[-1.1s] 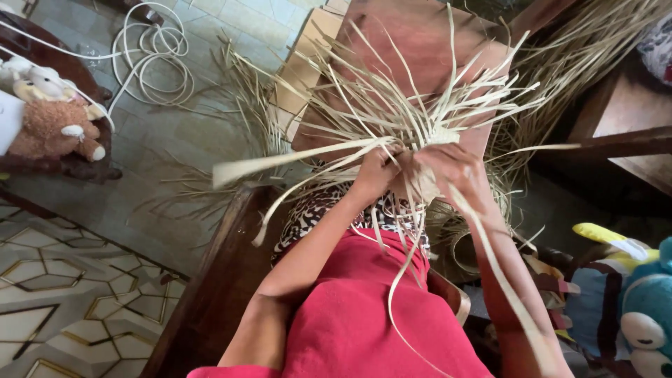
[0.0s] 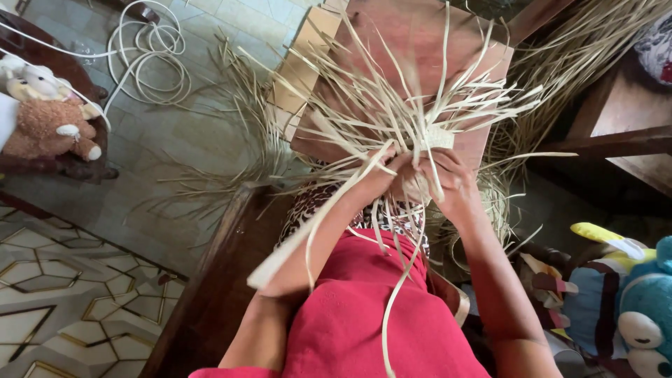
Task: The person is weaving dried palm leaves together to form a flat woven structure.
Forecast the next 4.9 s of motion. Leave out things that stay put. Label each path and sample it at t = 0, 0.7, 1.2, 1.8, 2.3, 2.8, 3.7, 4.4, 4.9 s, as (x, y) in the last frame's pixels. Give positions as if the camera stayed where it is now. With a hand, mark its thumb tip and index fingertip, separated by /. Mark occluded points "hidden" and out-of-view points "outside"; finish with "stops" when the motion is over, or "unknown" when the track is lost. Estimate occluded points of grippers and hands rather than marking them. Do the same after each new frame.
left hand: (410, 160)/(406, 174) (419, 160)/(411, 171) (409, 162)/(405, 174) (420, 167)/(413, 179) (411, 169)/(400, 181) (404, 157)/(402, 172) (424, 143)/(404, 159) (428, 143)/(417, 153) (432, 142)/(407, 159)
right hand: (423, 168)/(423, 171) (423, 149)/(415, 145) (419, 166)/(418, 151) (416, 154)/(417, 155) (418, 157)/(418, 153) (420, 169)/(424, 166) (385, 198)/(414, 155) (389, 180)/(402, 165) (418, 204)/(423, 200)

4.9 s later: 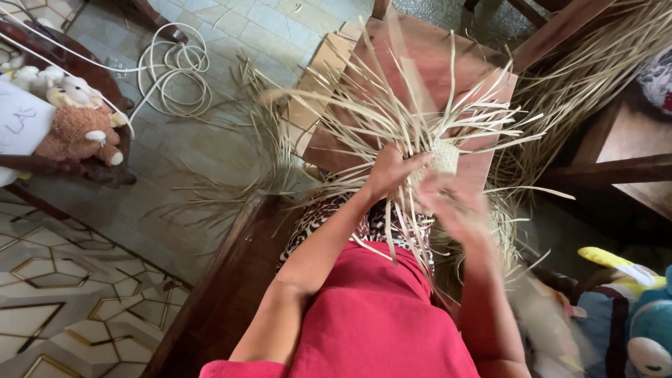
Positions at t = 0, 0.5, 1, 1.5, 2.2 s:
left hand: (438, 156)/(414, 172) (424, 149)/(406, 178) (427, 176)/(422, 168) (434, 173)/(428, 165) (426, 142)/(418, 162)
right hand: (424, 213)/(429, 210) (446, 219)/(417, 200) (417, 210)/(399, 207) (444, 164)/(440, 156) (377, 222)/(381, 206)

